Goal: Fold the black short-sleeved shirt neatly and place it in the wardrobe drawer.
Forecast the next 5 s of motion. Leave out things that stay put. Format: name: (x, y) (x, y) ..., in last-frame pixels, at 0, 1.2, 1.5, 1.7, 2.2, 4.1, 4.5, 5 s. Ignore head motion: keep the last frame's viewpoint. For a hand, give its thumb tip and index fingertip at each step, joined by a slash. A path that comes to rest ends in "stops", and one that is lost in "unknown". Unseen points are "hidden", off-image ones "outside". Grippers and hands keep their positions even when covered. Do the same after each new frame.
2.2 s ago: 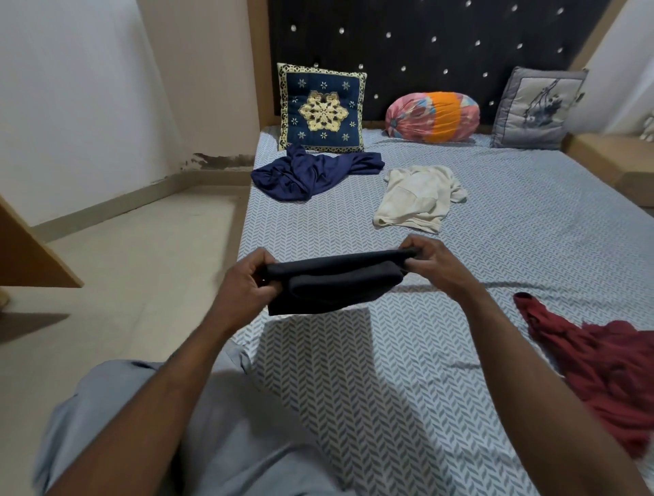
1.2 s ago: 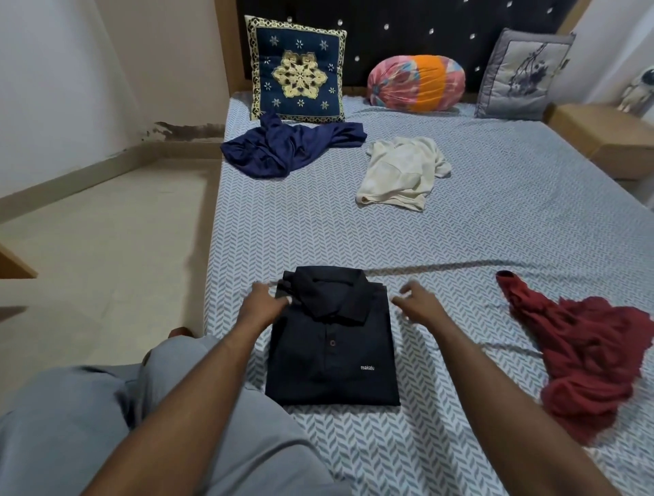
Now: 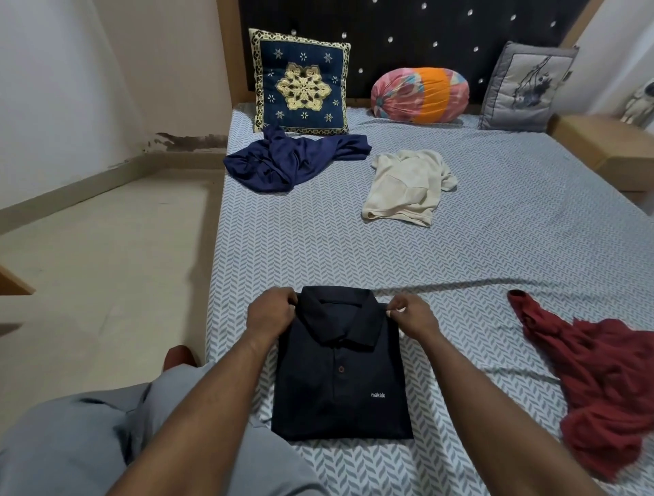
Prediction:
black polo shirt: (341, 365) (342, 365) (333, 356) (305, 332) (162, 248) hidden hidden hidden
left hand: (288, 306)/(296, 302) (309, 364)/(305, 322) (301, 354)/(300, 304) (284, 334)/(282, 281) (135, 269)/(147, 199) unknown
right hand: (392, 317)/(390, 317) (378, 359)/(376, 331) (370, 351)/(370, 309) (345, 331)/(345, 288) (232, 263)/(227, 216) unknown

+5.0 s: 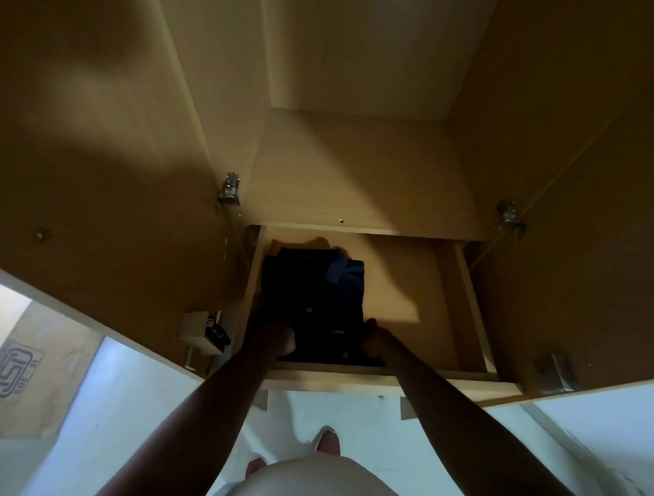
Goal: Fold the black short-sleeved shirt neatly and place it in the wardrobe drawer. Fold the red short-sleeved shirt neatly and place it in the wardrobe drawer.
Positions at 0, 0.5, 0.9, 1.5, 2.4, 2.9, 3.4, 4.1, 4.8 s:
black polo shirt: (315, 305) (301, 303) (301, 303) hidden hidden hidden hidden hidden hidden
right hand: (347, 350)/(369, 326) (387, 369)/(384, 363) outside outside outside outside outside outside unknown

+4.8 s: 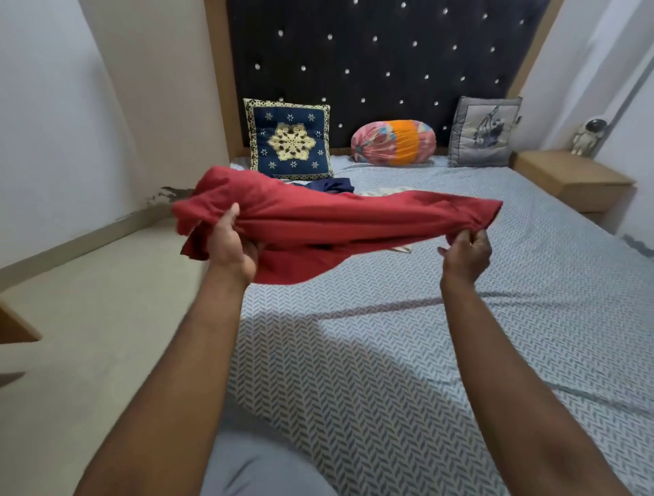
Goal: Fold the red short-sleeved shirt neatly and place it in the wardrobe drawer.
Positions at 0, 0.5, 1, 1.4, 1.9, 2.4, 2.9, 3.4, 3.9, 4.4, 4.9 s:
red polo shirt: (322, 223) (335, 310) (331, 306) (335, 311) (328, 314) (310, 326) (191, 270) (365, 281) (348, 320) (358, 295) (364, 311)
left hand: (241, 204)/(252, 197) (311, 381)/(316, 395) (300, 357)/(302, 352) (302, 376)/(312, 375) (322, 332)/(317, 335) (268, 324)/(282, 320) (72, 181)/(102, 179) (390, 174)/(393, 164) (299, 358)/(290, 325) (287, 302)/(280, 299) (272, 364)/(270, 346)
right hand: (463, 231)/(454, 229) (389, 334)/(405, 323) (327, 321)/(333, 317) (297, 313)/(307, 311) (317, 370)/(315, 366) (345, 338)/(347, 329) (156, 227)/(158, 232) (393, 235)/(379, 236) (408, 351)/(437, 329) (491, 329)/(509, 317) (305, 381)/(301, 352)

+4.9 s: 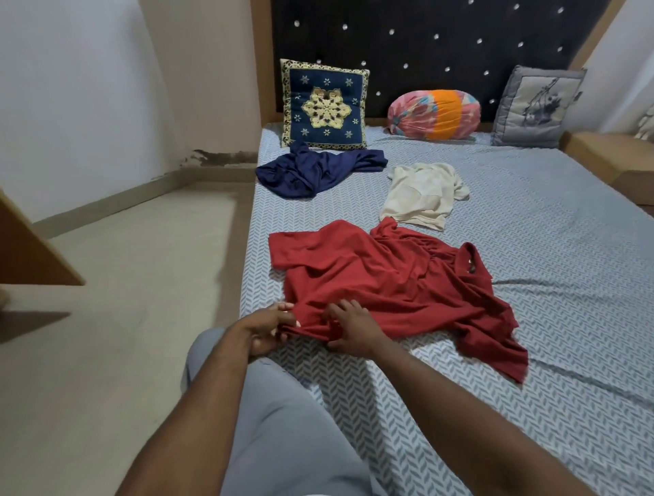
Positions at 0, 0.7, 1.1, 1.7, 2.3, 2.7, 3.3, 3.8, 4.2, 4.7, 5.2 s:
red polo shirt: (388, 286) (383, 285) (385, 285) (383, 272) (392, 264) (377, 296) (394, 96) (384, 123) (390, 229) (383, 265) (398, 309)
left hand: (298, 325)/(298, 309) (273, 302)/(272, 291) (293, 318)/(295, 294) (279, 282)/(281, 283) (267, 255)/(281, 236) (270, 332)/(264, 326) outside/(307, 4) (279, 139)/(282, 131) (282, 270)/(287, 250) (283, 320)/(276, 297) (282, 379)/(271, 359)
right hand: (329, 345)/(326, 318) (296, 305)/(292, 304) (302, 306)/(299, 305) (461, 314)/(460, 305) (521, 268)/(523, 262) (467, 359)/(496, 359) (519, 54)/(489, 52) (509, 152)/(505, 143) (489, 267)/(482, 265) (529, 308)/(524, 308) (537, 400)/(553, 397)

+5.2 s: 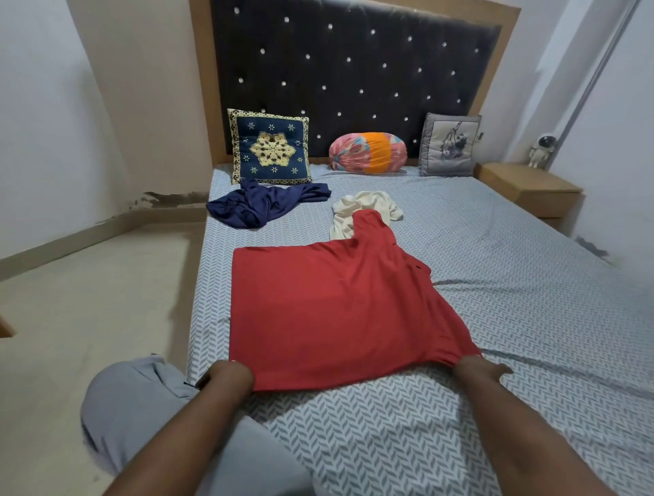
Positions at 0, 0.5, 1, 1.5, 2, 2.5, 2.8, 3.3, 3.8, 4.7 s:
red polo shirt: (342, 312) (337, 314) (337, 316) (330, 321) (341, 342) (345, 348) (349, 346) (341, 345) (337, 329) (347, 313)
left hand: (234, 390)/(224, 374) (309, 357)/(311, 323) (322, 368)/(320, 319) (327, 332)/(315, 312) (324, 299)/(322, 271) (328, 300)/(326, 261) (327, 301)/(326, 262) (328, 302)/(326, 265) (327, 293)/(332, 279) (311, 356)/(312, 330)
right hand: (469, 378)/(482, 375) (467, 340)/(482, 347) (486, 337)/(495, 346) (476, 321)/(484, 330) (441, 278)/(444, 281) (417, 271)/(423, 270) (446, 251)/(453, 251) (459, 284)/(470, 306) (463, 312)/(474, 333) (481, 370)/(485, 365)

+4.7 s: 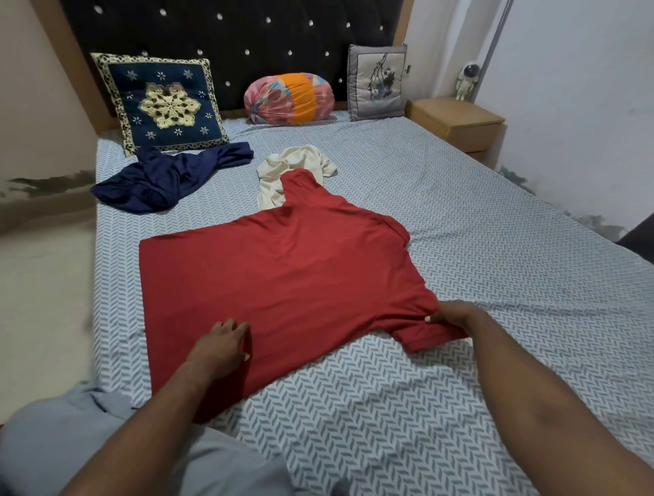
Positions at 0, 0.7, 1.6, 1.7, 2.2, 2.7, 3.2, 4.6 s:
left hand: (249, 353)/(246, 323) (196, 421)/(192, 409) (212, 315)/(207, 285) (206, 304)/(199, 278) (185, 279)/(177, 237) (183, 269)/(143, 232) (177, 275)/(180, 283) (178, 395)/(183, 381)
right hand: (425, 326)/(428, 319) (376, 334)/(373, 324) (294, 282)/(297, 273) (280, 273)/(284, 264) (240, 252)/(241, 239) (243, 227)/(257, 216) (237, 253)/(241, 239) (378, 332)/(372, 320)

